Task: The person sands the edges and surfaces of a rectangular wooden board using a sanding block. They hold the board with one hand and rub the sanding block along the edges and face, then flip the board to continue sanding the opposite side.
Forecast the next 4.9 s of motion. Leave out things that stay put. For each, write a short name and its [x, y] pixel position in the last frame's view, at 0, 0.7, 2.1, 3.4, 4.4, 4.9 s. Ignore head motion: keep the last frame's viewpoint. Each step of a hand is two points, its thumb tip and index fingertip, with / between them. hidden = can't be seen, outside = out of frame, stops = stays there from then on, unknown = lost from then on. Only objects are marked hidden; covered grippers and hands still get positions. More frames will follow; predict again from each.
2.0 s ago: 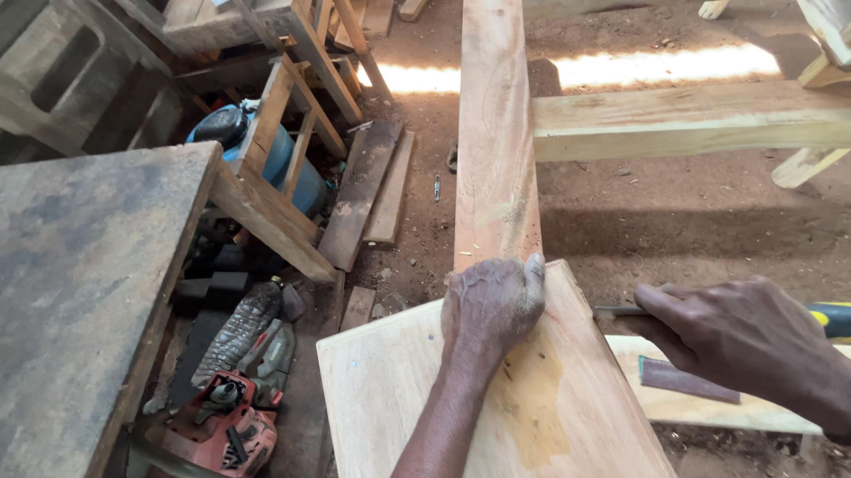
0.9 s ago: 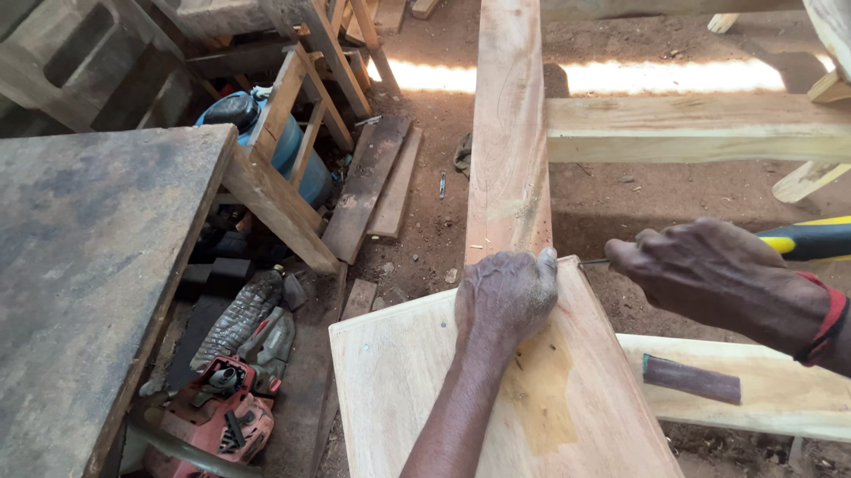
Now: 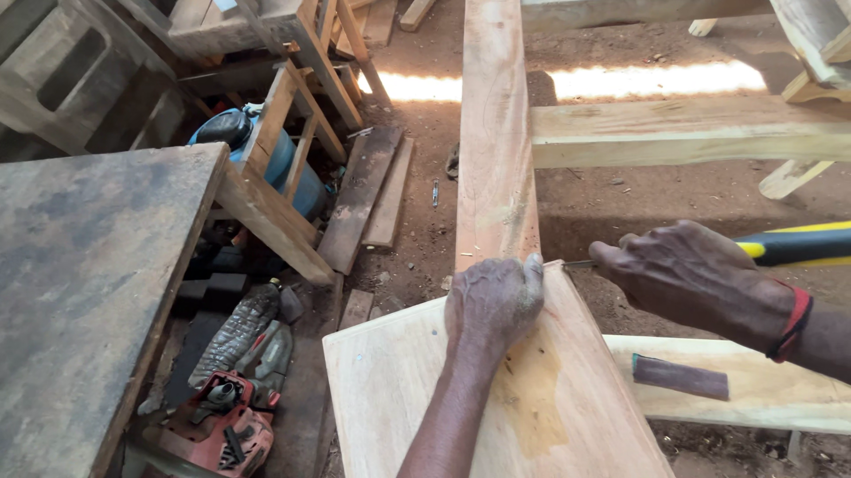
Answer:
chisel with yellow and black handle: [734, 251] [746, 281] [725, 257] [725, 276] [750, 333] [711, 284]
right hand: [622, 264]/[635, 265] [625, 296]/[649, 292] [593, 267]/[613, 255] [594, 285]/[617, 272] [634, 307]/[638, 289] [591, 272]/[610, 259]

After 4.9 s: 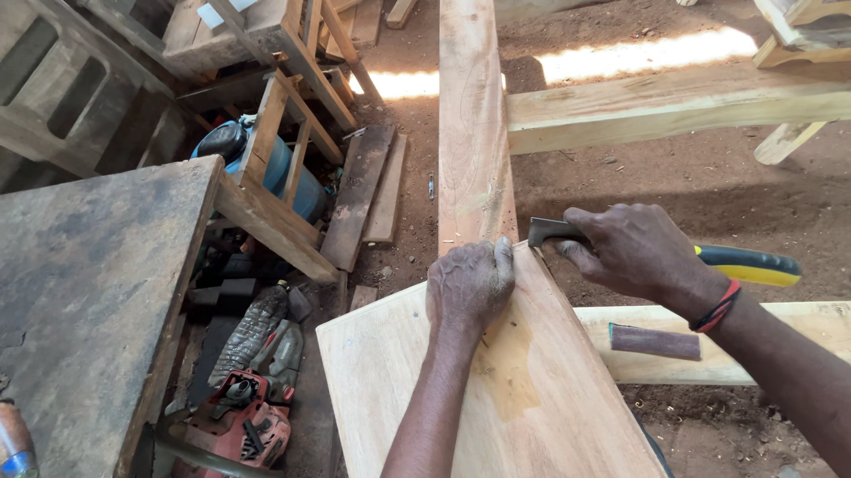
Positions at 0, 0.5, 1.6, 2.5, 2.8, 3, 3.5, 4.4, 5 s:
rectangular wooden board: [487, 402] [488, 402] [493, 418] [508, 445] [506, 441] [516, 451] [518, 476] outside outside
chisel with yellow and black handle: [673, 252] [676, 252] [720, 316] outside outside outside outside [750, 473] [827, 475]
left hand: [504, 239]/[491, 267] [503, 237]/[490, 270] [502, 237]/[491, 271] [500, 227]/[487, 259] [502, 231]/[486, 255] [504, 240]/[482, 244] [607, 356]/[556, 292] [622, 399]/[633, 378] [565, 351]/[568, 326]
right hand: [561, 251]/[580, 237] [558, 250]/[582, 239] [590, 309]/[614, 292] outside outside outside [720, 321]/[703, 365] [713, 338]/[686, 361] [683, 423]/[686, 385]

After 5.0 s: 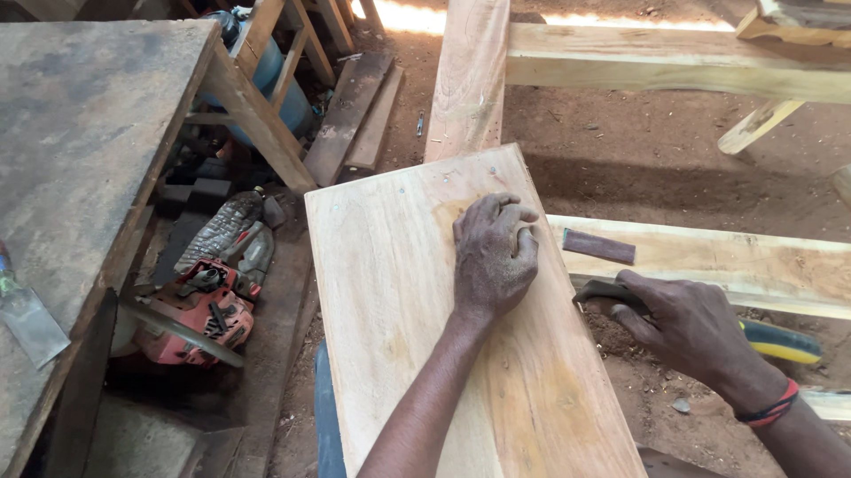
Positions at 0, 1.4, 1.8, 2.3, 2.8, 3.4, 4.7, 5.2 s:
rectangular wooden board: [465, 339] [451, 325] [453, 321] [449, 321] [451, 318] [453, 323] [453, 296] [456, 292]
chisel with yellow and black handle: [702, 323] [712, 253] [755, 266] [750, 262] [736, 255] stops
maroon sanding block: [598, 247] [598, 247] [598, 247] [598, 247] [603, 264] [601, 338] [569, 282] [542, 193]
left hand: [522, 235]/[528, 216] [517, 186]/[474, 152] [528, 193]/[476, 153] [524, 193]/[477, 154] [526, 182]/[480, 153] [530, 183]/[481, 159] [509, 179]/[481, 162] [511, 186]/[484, 170]
right hand: [605, 310]/[615, 282] [610, 217]/[626, 217] [652, 251]/[691, 252] [637, 249]/[653, 232] [587, 262]/[593, 265] [601, 337]/[601, 331] [568, 265]/[565, 248] [541, 198]/[531, 179]

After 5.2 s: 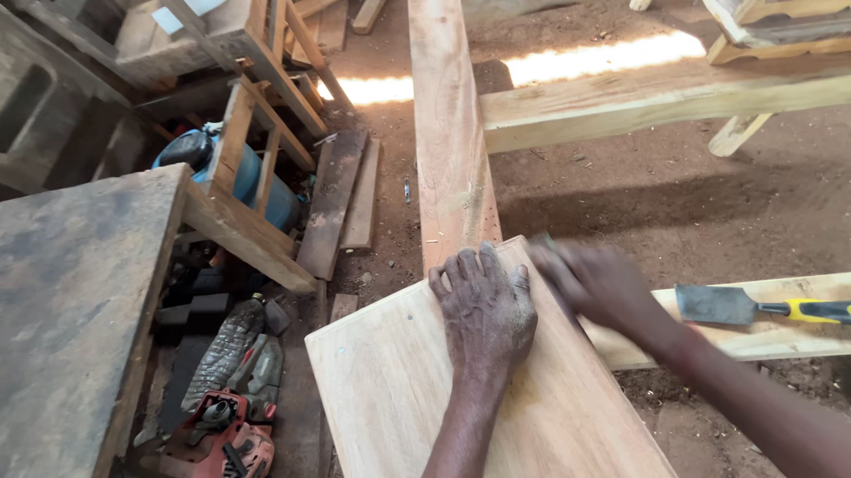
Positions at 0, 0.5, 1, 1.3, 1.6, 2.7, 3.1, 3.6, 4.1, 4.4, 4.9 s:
rectangular wooden board: [488, 406] [486, 409] [488, 414] [486, 416] [487, 404] [487, 392] [490, 397] [485, 396] [488, 400] [495, 401] [512, 431]
maroon sanding block: [555, 276] [533, 254] [572, 313] [612, 393] [572, 315] [612, 374] [580, 325] [552, 275] [553, 273] [577, 304] [675, 453]
left hand: [520, 277]/[486, 258] [522, 269]/[481, 246] [527, 274]/[482, 247] [518, 278]/[479, 252] [525, 270]/[481, 243] [526, 266]/[482, 239] [529, 271]/[487, 245] [528, 276]/[483, 248] [526, 277]/[482, 249] [535, 279]/[489, 251] [556, 307]/[511, 252]
right hand: [553, 276]/[537, 254] [541, 263]/[525, 240] [580, 317]/[558, 293] [609, 371]/[597, 342] [571, 315]/[564, 294] [602, 347]/[581, 339] [579, 305]/[558, 292] [549, 261]/[540, 260] [548, 263]/[536, 258] [580, 296]/[562, 284] [658, 428]/[640, 410]

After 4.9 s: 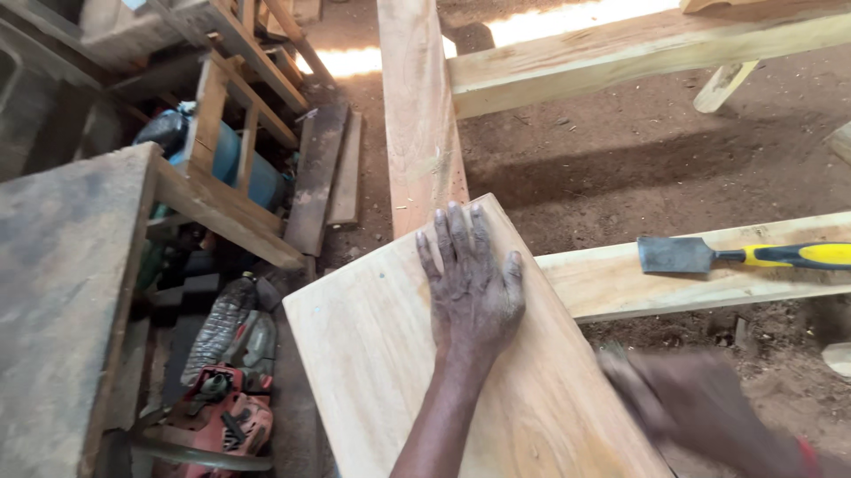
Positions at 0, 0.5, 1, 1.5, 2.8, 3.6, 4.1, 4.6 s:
rectangular wooden board: [471, 376] [473, 388] [471, 390] [465, 390] [460, 386] [456, 382] [454, 377] [450, 356]
maroon sanding block: [629, 392] [620, 329] [657, 426] [607, 348] [647, 422] [543, 289] [533, 267] [576, 324]
left hand: [512, 259]/[468, 208] [537, 313]/[496, 253] [539, 313]/[499, 255] [536, 311]/[500, 253] [487, 249]/[422, 203] [492, 249]/[421, 208] stops
right hand: [613, 370]/[599, 355] [608, 312]/[601, 305] [651, 433]/[652, 404] [610, 349]/[611, 335] [626, 391]/[614, 388] [546, 283]/[544, 293] [533, 258]/[535, 271] [565, 304]/[572, 313]

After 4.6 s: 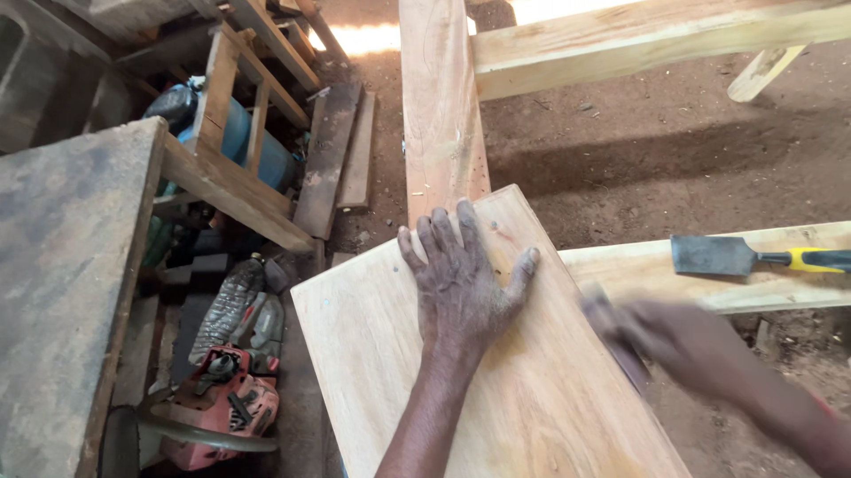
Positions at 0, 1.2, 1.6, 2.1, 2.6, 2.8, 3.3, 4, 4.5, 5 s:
rectangular wooden board: [479, 372] [487, 372] [494, 376] [491, 378] [493, 372] [491, 372] [495, 388] [521, 438] [517, 433] [509, 436]
maroon sanding block: [616, 340] [560, 215] [540, 207] [553, 228] [539, 220] [580, 289] [641, 238] [675, 390] [662, 374] [659, 380]
left hand: [531, 257]/[454, 211] [520, 238]/[463, 216] [523, 227]/[475, 221] [516, 213]/[477, 229] [510, 213]/[479, 232] [509, 215]/[478, 231] [507, 206]/[472, 209] [619, 402]/[568, 315] [630, 414]/[582, 325] [629, 375]/[579, 298]
right hand: [604, 318]/[610, 326] [551, 200]/[556, 217] [529, 190]/[536, 209] [553, 230]/[546, 234] [537, 219]/[535, 234] [566, 270]/[549, 258] [620, 219]/[616, 227] [664, 382]/[679, 390] [647, 362]/[639, 350] [644, 369]/[646, 358]

